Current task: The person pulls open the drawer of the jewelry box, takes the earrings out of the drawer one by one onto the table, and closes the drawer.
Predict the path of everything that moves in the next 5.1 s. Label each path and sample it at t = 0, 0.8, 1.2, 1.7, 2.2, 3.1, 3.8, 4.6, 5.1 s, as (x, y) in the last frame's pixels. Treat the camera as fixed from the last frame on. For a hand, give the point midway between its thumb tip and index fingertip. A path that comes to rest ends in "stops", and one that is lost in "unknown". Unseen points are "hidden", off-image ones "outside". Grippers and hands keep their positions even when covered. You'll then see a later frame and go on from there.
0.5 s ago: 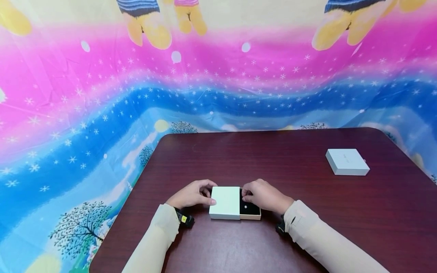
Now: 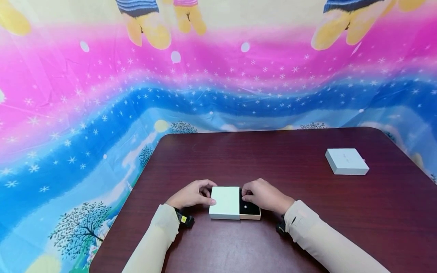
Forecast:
right hand: (245, 200) (245, 199) (246, 199) (249, 195) (253, 194) (262, 196) (265, 196) (268, 195) (269, 195)

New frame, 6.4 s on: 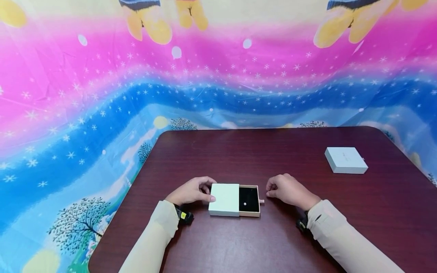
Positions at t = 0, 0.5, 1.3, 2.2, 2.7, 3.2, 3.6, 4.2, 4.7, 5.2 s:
right hand: (270, 194) (268, 195) (267, 196) (267, 196) (268, 196) (271, 196) (272, 194) (267, 193) (261, 193) (256, 194)

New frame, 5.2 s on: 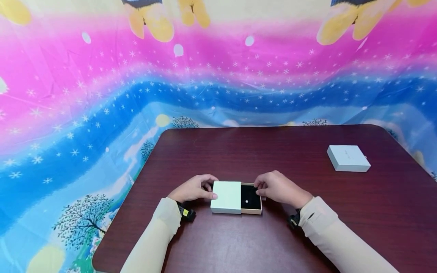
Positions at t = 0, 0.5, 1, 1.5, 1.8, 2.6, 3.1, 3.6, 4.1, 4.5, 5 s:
right hand: (258, 192) (254, 193) (250, 195) (247, 198) (246, 200) stops

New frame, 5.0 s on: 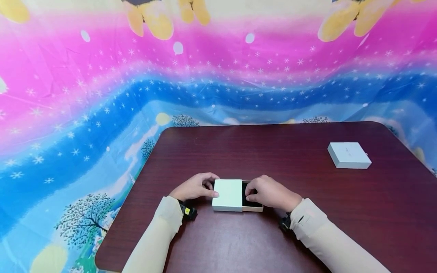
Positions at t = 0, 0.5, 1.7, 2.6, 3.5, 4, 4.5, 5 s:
small pearl earring: (247, 198) (247, 197) (252, 196) (258, 192) (265, 194) (267, 196) (269, 198) (271, 200)
right hand: (249, 200) (249, 200) (253, 198) (260, 194) (267, 196) (269, 198) (272, 200) (274, 202)

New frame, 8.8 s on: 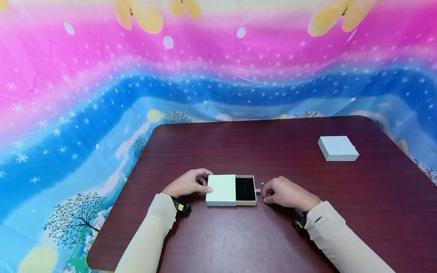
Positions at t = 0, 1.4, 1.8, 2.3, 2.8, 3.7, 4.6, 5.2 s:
right hand: (268, 201) (268, 198) (267, 194) (262, 190) (259, 190) stops

